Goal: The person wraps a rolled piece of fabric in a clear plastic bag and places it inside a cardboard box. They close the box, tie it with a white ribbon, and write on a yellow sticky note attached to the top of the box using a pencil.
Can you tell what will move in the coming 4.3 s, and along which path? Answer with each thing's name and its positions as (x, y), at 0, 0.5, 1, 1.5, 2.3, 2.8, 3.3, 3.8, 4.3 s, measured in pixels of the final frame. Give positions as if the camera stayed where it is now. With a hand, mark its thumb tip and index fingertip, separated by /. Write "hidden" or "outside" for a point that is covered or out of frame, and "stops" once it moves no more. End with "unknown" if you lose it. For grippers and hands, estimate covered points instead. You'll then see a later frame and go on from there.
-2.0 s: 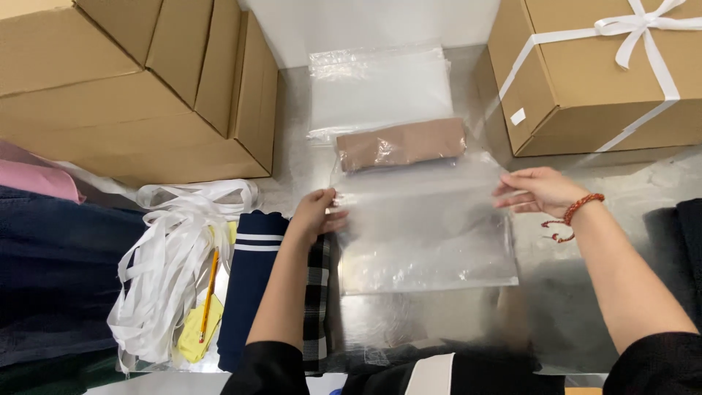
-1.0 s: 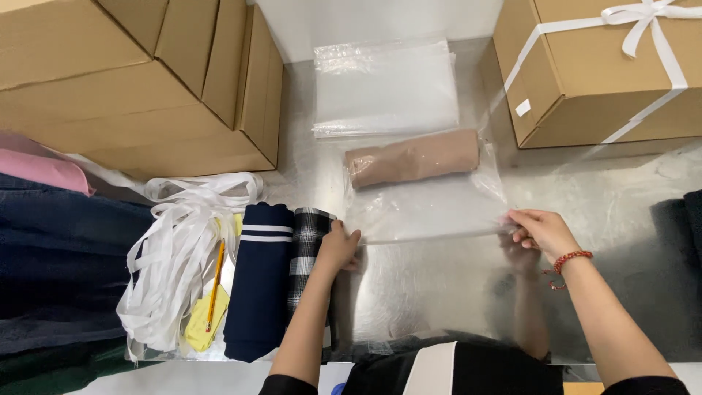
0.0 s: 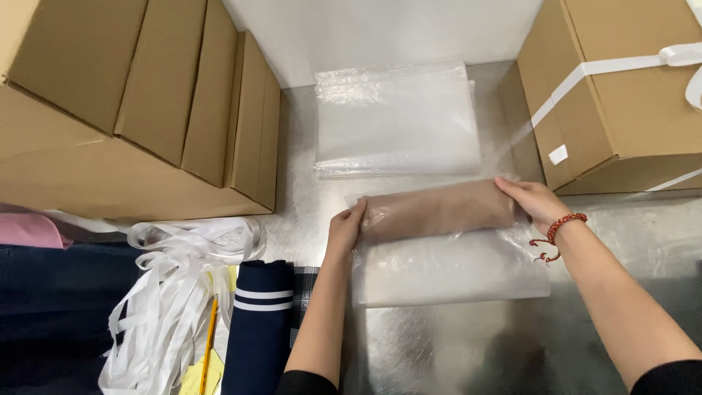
clear plastic bag with rolled tan fabric: (441, 225) (437, 249) (435, 254) (431, 250) (433, 258) (433, 257) (434, 257) (436, 262) (445, 267)
left hand: (365, 201)/(360, 214) (360, 218)/(358, 222) (348, 214)/(355, 216) (357, 211)/(353, 214) (345, 210)/(351, 212) (345, 208)/(350, 209) (351, 213)/(355, 208) (381, 229)/(360, 208) (369, 215)/(358, 203)
right hand: (492, 180)/(497, 186) (493, 203)/(497, 203) (508, 198)/(506, 200) (497, 193)/(501, 203) (511, 214)/(513, 222) (521, 223)/(521, 224) (511, 204)/(513, 203) (492, 229)/(500, 218) (511, 199)/(521, 180)

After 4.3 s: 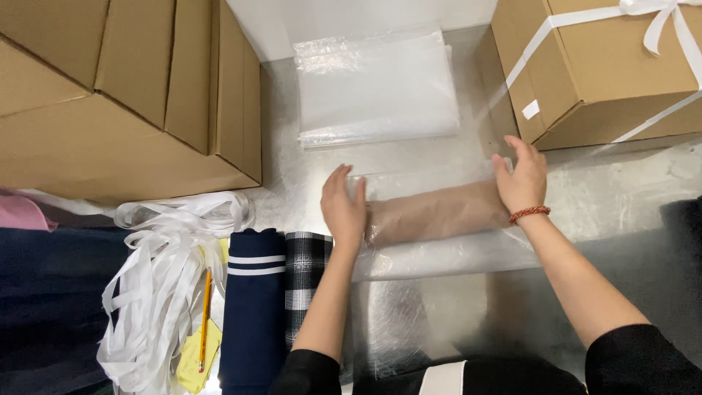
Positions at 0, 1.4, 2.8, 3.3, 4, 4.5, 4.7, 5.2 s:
clear plastic bag with rolled tan fabric: (437, 219) (438, 256) stops
brown cardboard box with hinged lid: (49, 46) (49, 46) outside outside (385, 111) (401, 185) (415, 187) (408, 125)
left hand: (362, 178)/(350, 168) (404, 251)/(386, 198) outside/(28, 65) (40, 86)/(125, 97) (357, 245)/(351, 230) (427, 257)/(404, 233) (529, 229)/(462, 200) outside
right hand: (496, 158)/(505, 139) (432, 198)/(442, 176) (365, 194)/(355, 165) (363, 142)/(354, 111) (519, 133)/(492, 141) (525, 157)/(494, 166) (527, 151)/(500, 158) (502, 162)/(494, 162)

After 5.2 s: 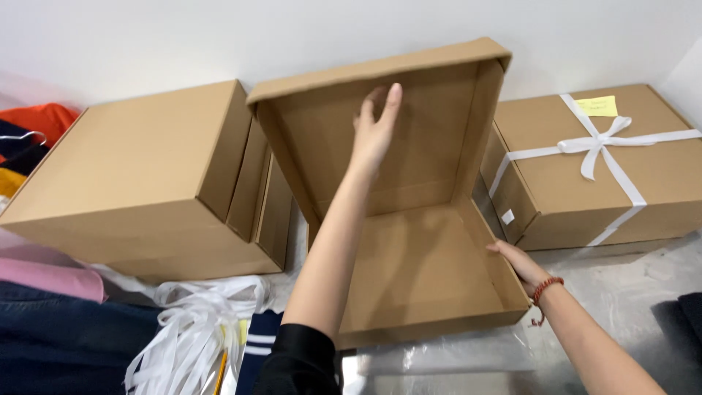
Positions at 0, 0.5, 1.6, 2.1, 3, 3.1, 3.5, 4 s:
clear plastic bag with rolled tan fabric: (439, 353) (439, 353) (501, 354) (522, 372) (531, 308) (486, 270) (390, 246) (394, 247)
brown cardboard box with hinged lid: (400, 214) (386, 220) stops
left hand: (402, 82)/(383, 92) (363, 212)/(382, 220) (370, 320)/(350, 308) (424, 346)/(408, 329) (434, 309)/(415, 290) (395, 277)/(380, 262) (335, 240)/(324, 238) (331, 234)/(328, 222)
right hand: (491, 244)/(488, 245) (535, 257)/(524, 261) outside (614, 358)/(617, 368) (644, 300)/(632, 273) (588, 255)/(585, 227) (441, 230)/(451, 227) (467, 236)/(471, 207)

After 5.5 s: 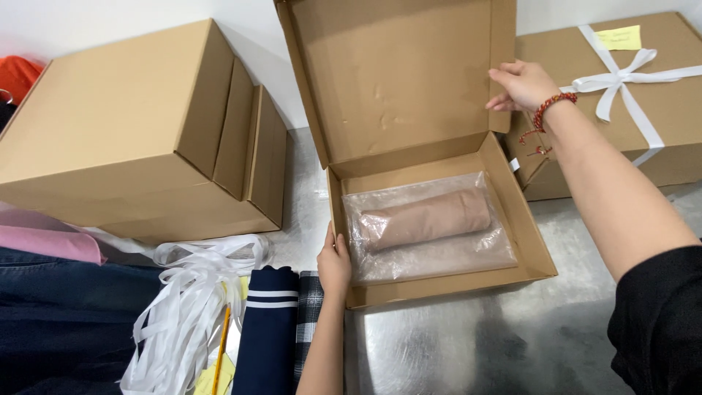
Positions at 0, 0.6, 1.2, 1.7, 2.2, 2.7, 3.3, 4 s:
brown cardboard box with hinged lid: (417, 159) (417, 171) (446, 255) (444, 261) (435, 247) (438, 234) (439, 180) (433, 148)
left hand: (338, 239)/(331, 223) (295, 215)/(296, 203) (289, 281)/(307, 260) (332, 300)/(335, 290) (340, 309)/(337, 301) (314, 295)/(326, 294) (273, 232)/(298, 209) (325, 201)/(297, 182)
right hand: (492, 77)/(502, 67) (552, 131)/(535, 141) (609, 309)/(615, 303) (576, 351)/(577, 310) (544, 348)/(543, 311) (571, 330)/(579, 260) (615, 172)/(584, 136) (540, 171)/(576, 121)

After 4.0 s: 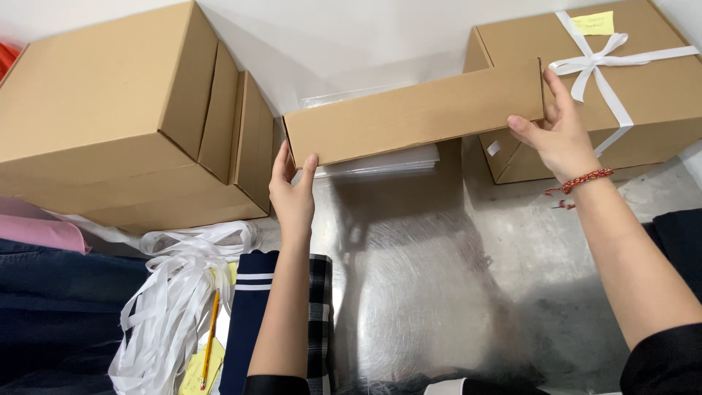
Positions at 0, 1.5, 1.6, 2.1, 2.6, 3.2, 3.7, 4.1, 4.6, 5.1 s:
brown cardboard box with hinged lid: (417, 115) (444, 243) (442, 242) (442, 236) (435, 217) (440, 223) stops
white ribbon: hidden hidden hidden hidden hidden hidden hidden (188, 332) (133, 327) outside
left hand: (314, 159)/(287, 145) (359, 298)/(348, 275) (365, 303)/(345, 279) (353, 299)/(342, 282) (347, 286)/(340, 274) (287, 348)/(288, 333) (193, 356)/(193, 346) (192, 332)/(190, 331) (60, 372)/(59, 364) outside
right hand: (514, 121)/(545, 72) (567, 299)/(563, 267) (564, 302)/(562, 271) (560, 280)/(558, 257) (514, 266)/(513, 241) (376, 312)/(368, 287) (231, 344)/(224, 334) (229, 322)/(222, 313) (180, 328)/(181, 310) (164, 248)/(164, 244)

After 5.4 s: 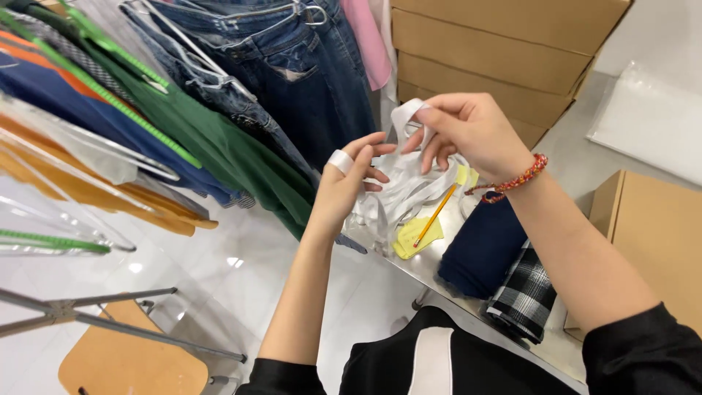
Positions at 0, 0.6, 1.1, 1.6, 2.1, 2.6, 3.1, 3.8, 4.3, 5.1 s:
white ribbon: (400, 123) (441, 305) outside outside outside outside outside outside outside (658, 250)
left hand: (364, 146)/(379, 133) (428, 232)/(490, 186) outside outside outside (649, 206)/(656, 213) outside (689, 98)/outside (695, 78)/outside (671, 265)/(654, 296)
right hand: (425, 112)/(414, 117) (512, 315)/(496, 305) outside outside outside outside outside outside outside outside

